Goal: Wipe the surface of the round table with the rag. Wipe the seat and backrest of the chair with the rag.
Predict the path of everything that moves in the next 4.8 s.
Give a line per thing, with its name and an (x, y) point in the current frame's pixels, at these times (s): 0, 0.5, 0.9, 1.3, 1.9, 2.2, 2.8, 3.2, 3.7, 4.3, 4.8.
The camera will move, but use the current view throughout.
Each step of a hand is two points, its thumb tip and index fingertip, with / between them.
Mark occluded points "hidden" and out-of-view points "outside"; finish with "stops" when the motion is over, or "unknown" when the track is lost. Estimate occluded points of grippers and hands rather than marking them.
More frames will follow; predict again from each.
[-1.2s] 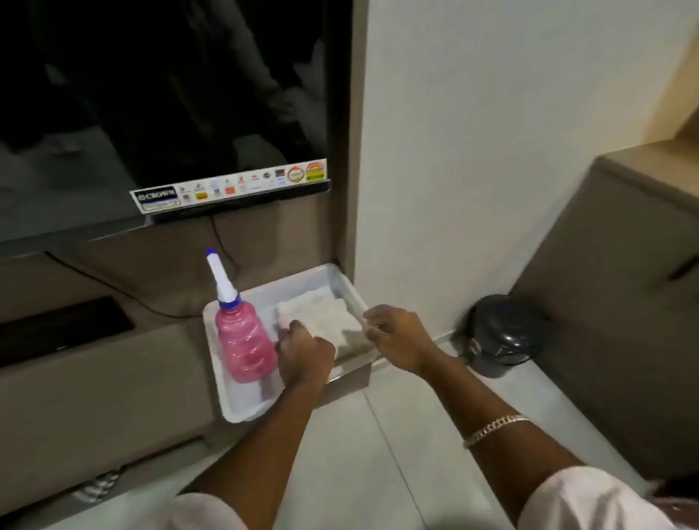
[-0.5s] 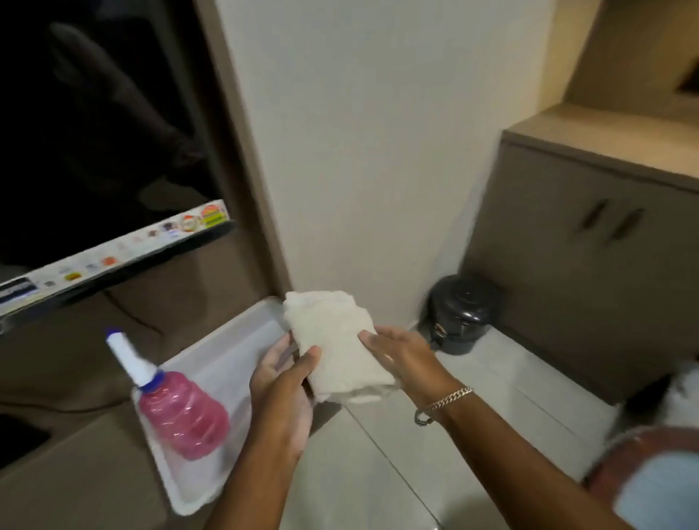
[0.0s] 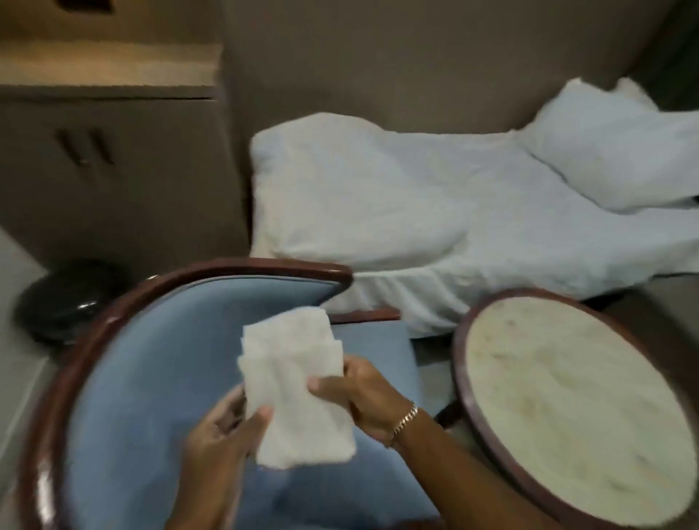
white folded rag: (296, 388) (488, 388) (479, 340) (477, 367) (525, 425) (497, 340) (570, 347) (536, 302) (564, 334) (537, 433) (330, 378)
left hand: (271, 415)/(267, 383) (448, 378)/(441, 362) (414, 362)/(396, 339) (410, 361)/(395, 335) (409, 362)/(395, 335) (408, 357)/(394, 335) (521, 356)/(500, 331) (522, 353)/(501, 330) (511, 356)/(488, 334) (499, 374)/(471, 349) (311, 475)/(247, 491)
right hand: (308, 387)/(305, 373) (491, 378)/(503, 367) (458, 354)/(477, 334) (458, 381)/(467, 363) (510, 437)/(515, 411) (490, 351)/(492, 335) (566, 363)/(566, 341) (527, 311)/(528, 296) (551, 346)/(561, 330) (508, 442)/(521, 424) (320, 392)/(315, 364)

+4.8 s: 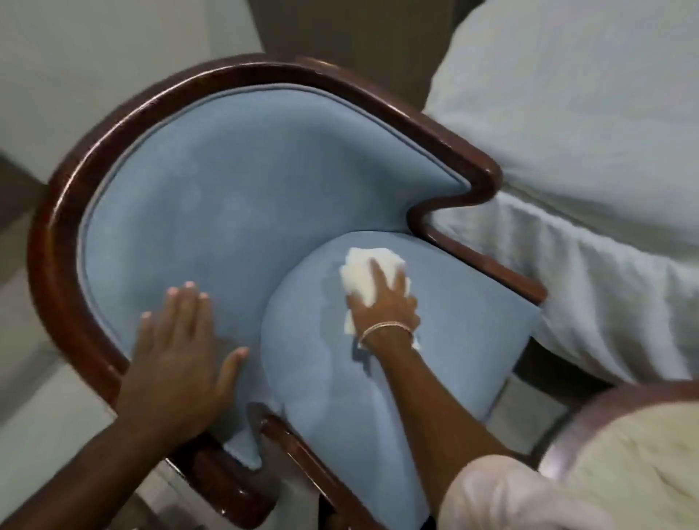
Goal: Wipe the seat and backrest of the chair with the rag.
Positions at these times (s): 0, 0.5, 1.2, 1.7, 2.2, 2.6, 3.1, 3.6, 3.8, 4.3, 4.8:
white folded rag: (375, 290) (381, 287) (331, 275) (448, 282) (379, 399) (180, 264) (140, 197) (122, 155) (166, 136) (202, 150) (153, 200)
left hand: (245, 346)/(200, 308) (220, 348)/(162, 302) (220, 349)/(166, 308) (213, 358)/(174, 313) (104, 296)/(104, 242) (174, 118)/(188, 74) (137, 123)/(160, 89) (239, 71)/(280, 60) (248, 65)/(287, 61) (254, 79)/(289, 59) (218, 45)/(239, 32)
right hand: (352, 294)/(371, 264) (343, 290)/(370, 270) (302, 299)/(304, 269) (419, 284)/(435, 260) (302, 349)/(348, 378) (158, 236)/(195, 218) (110, 190)/(160, 171) (81, 151)/(135, 136) (142, 115)/(185, 105) (191, 129)/(230, 129) (147, 176)/(192, 175)

